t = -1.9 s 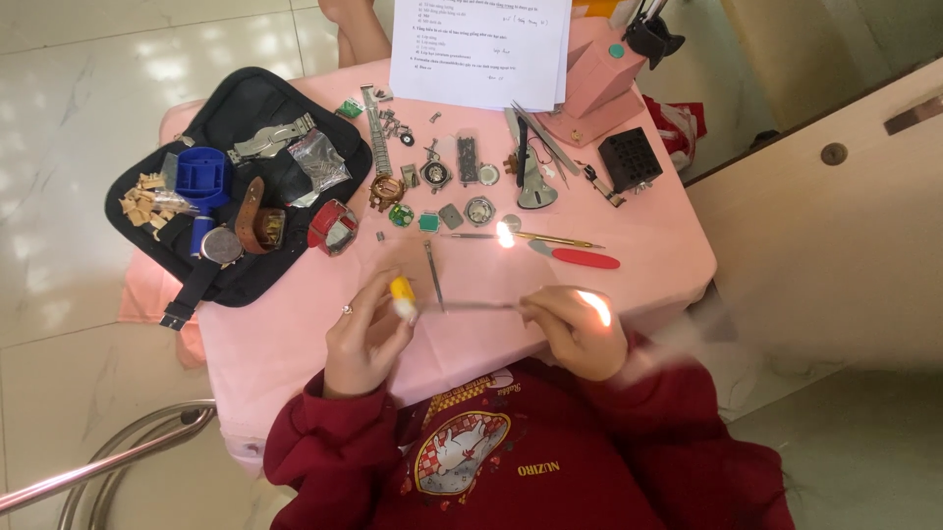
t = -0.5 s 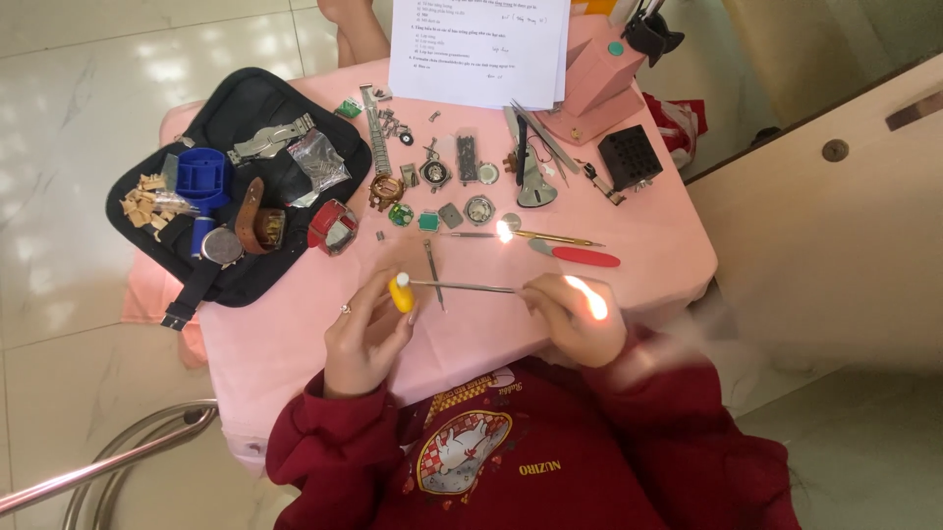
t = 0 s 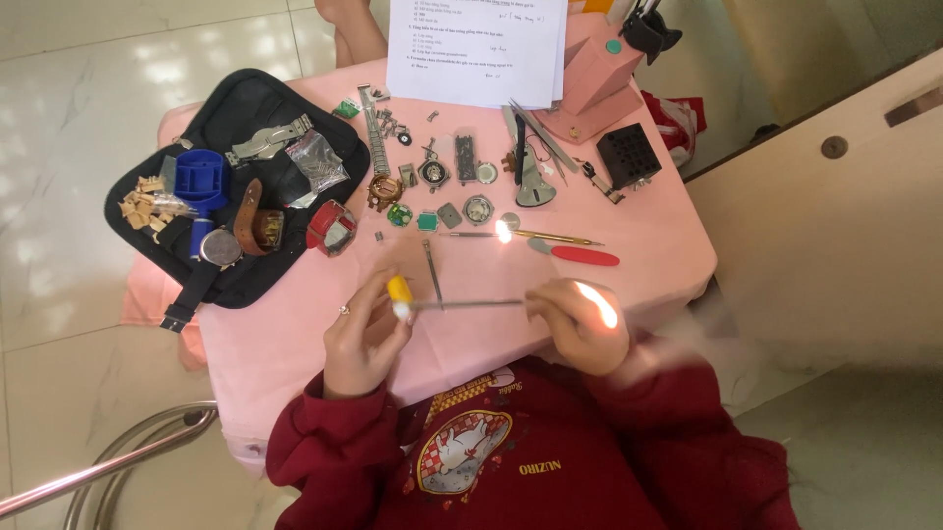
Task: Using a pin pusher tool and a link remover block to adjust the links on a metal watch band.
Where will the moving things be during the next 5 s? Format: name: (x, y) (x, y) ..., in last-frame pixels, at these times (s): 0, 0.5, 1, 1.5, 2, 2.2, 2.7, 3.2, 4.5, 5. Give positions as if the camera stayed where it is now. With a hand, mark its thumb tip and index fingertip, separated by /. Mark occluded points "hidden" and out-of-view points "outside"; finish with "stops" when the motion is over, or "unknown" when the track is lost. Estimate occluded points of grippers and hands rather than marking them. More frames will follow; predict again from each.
small metal hammer with white tip: (466, 303) (468, 317) (466, 299) (460, 292) (463, 273) stops
right hand: (530, 298)/(528, 300) (527, 309)/(520, 305) (524, 299)/(521, 305) (522, 292)/(517, 312) (516, 271)/(514, 289) (506, 270)/(507, 289) (501, 274)/(505, 286) (498, 273)/(502, 269) (489, 283)/(494, 275) (489, 282)/(490, 271)

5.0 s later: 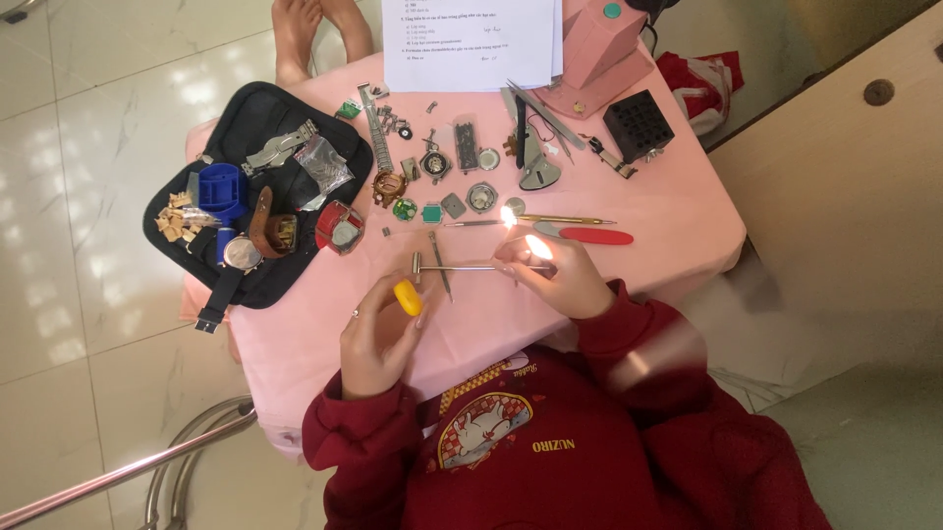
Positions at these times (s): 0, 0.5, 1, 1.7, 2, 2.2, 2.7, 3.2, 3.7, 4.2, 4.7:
small metal hammer with white tip: (470, 268) (473, 269) (473, 269) (473, 270) (472, 270) (472, 270) (472, 269) (475, 272) (477, 273) (480, 259) (461, 249)
yellow-handled pin pusher tool: (408, 297) (409, 297) (409, 296) (411, 297) (412, 297) (412, 297) (411, 297) (399, 289) (401, 290) (399, 284) (392, 272)
left hand: (426, 315)/(400, 275) (424, 315)/(401, 275) (424, 315)/(400, 276) (426, 317)/(404, 275) (426, 316)/(404, 276) (426, 316)/(406, 276) (423, 315)/(403, 275) (412, 306)/(391, 264) (412, 306)/(391, 264) (412, 301)/(389, 260) (408, 287)/(384, 249)

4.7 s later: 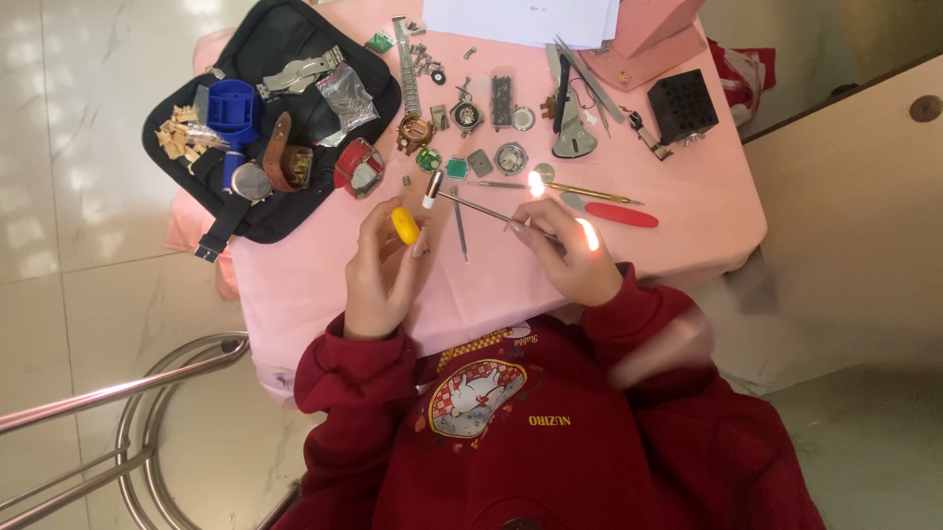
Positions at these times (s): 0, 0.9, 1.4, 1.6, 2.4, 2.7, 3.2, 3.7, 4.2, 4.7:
small metal hammer with white tip: (480, 209) (458, 249) (459, 246) (463, 235) (467, 229) (464, 242) (467, 245) (471, 240) stops
right hand: (517, 226)/(513, 221) (513, 248)/(498, 244) (511, 245)/(500, 244) (516, 241)/(505, 239) (517, 234)/(505, 258) (521, 250)/(514, 263) (527, 249)/(520, 265) stops

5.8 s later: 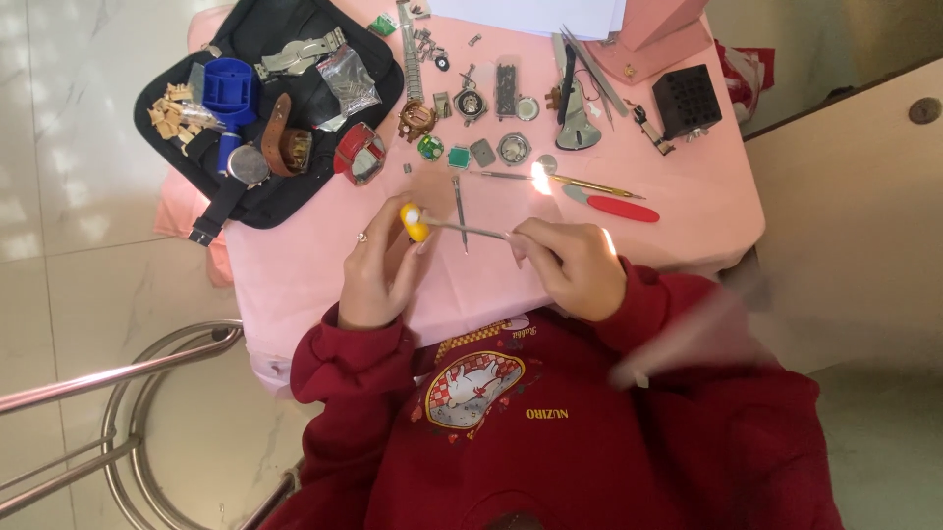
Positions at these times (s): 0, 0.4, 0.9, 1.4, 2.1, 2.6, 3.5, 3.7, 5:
right hand: (522, 235)/(517, 257) (522, 237)/(521, 265) (530, 229)/(525, 257) (503, 224)/(506, 241) (498, 223)/(500, 237) (494, 223)/(496, 229) (485, 235)/(490, 229) stops

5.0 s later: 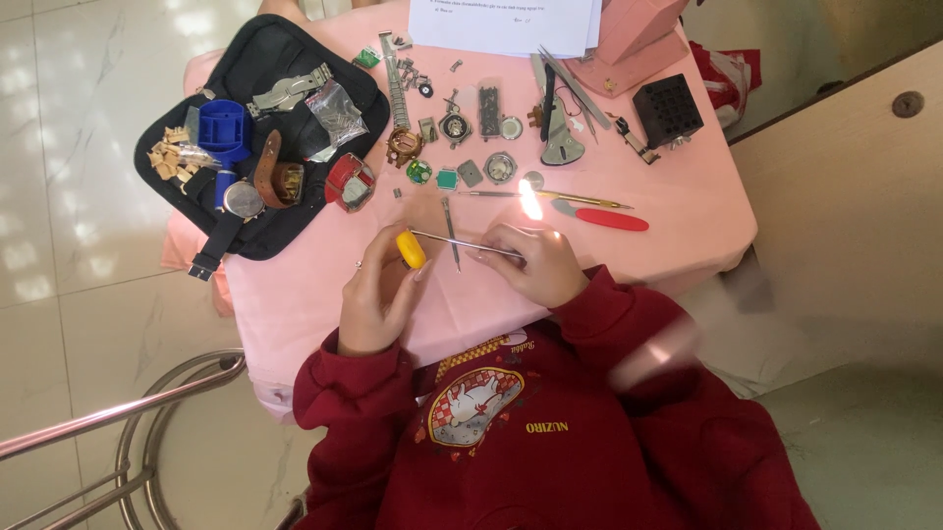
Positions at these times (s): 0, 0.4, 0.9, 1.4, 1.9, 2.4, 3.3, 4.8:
small metal hammer with white tip: (455, 241) (456, 242) (456, 242) (457, 241) (456, 242) (456, 238) (466, 253) (395, 261)
right hand: (478, 253)/(483, 249) (478, 254)/(484, 248) (478, 251)/(482, 248) (478, 251)/(482, 247) (478, 251)/(482, 249) (489, 245)/(489, 248) (507, 254)/(504, 258) (434, 271)/(420, 276)

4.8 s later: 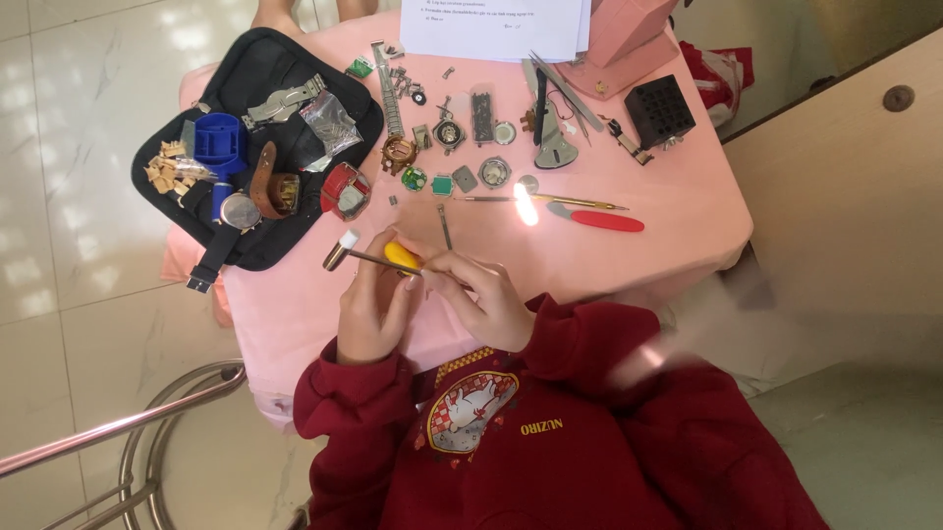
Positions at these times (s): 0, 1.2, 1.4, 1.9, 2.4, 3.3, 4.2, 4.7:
small metal hammer with white tip: (390, 265) (465, 253) (462, 257) (450, 266) (449, 266) (452, 254) (455, 257) (457, 260)
right hand: (430, 275)/(416, 280) (503, 255)/(502, 262) (502, 251)/(501, 261) (497, 258)/(493, 263) (496, 261)/(487, 256) (499, 255)/(488, 251) (496, 254)/(494, 252) (502, 256)/(495, 251)

